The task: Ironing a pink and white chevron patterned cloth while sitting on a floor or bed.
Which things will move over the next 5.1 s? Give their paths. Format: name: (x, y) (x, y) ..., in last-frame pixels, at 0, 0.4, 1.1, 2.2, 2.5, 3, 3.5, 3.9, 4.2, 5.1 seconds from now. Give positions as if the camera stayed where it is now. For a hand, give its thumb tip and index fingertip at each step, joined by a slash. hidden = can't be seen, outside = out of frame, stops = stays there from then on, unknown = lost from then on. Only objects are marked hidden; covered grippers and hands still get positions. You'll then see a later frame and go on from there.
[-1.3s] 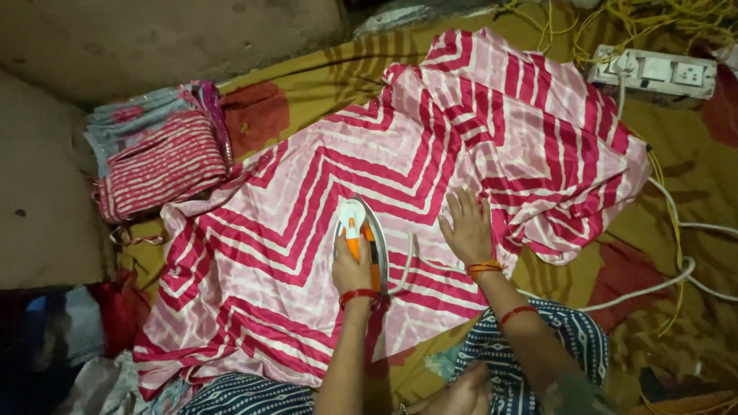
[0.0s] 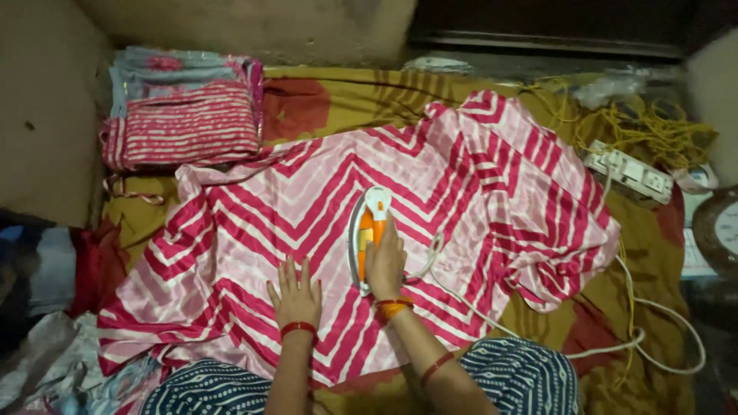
orange and white electric iron: (370, 239) (359, 172) (368, 246) (340, 230) (330, 235) (308, 188) (309, 246) (300, 207) (296, 192) (334, 311)
left hand: (317, 280)/(305, 257) (320, 280)/(307, 255) (325, 280)/(311, 255) (325, 276)/(303, 250) (325, 275)/(302, 253) (326, 272)/(306, 250) (319, 280)/(296, 259) (320, 278)/(297, 256) (317, 278)/(294, 256) (302, 304)/(289, 270)
right hand: (369, 242)/(391, 210) (364, 172)/(374, 146) (367, 239)/(384, 230) (333, 221)/(357, 211) (326, 229)/(352, 216) (299, 175)/(324, 168) (304, 240)/(326, 226) (291, 199)/(317, 186) (284, 181)/(310, 169) (332, 303)/(350, 293)

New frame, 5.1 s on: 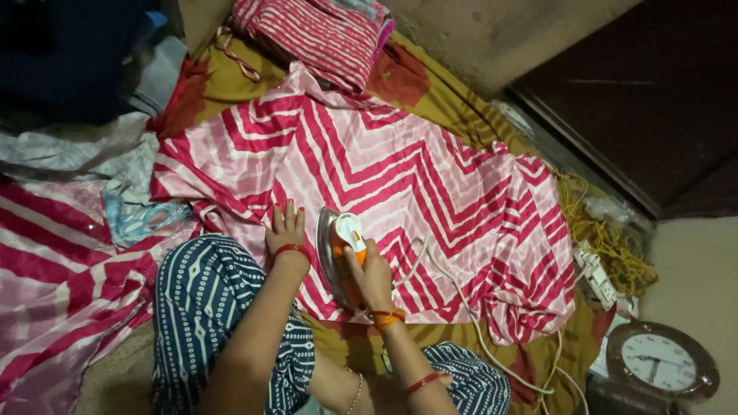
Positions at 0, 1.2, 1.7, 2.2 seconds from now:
left hand: (294, 241)/(299, 207) (298, 263)/(307, 220) (343, 247)/(334, 242) (358, 254)/(347, 224)
right hand: (348, 248)/(361, 248) (349, 258)/(360, 254) (381, 268)/(385, 269) (382, 295)/(394, 287)

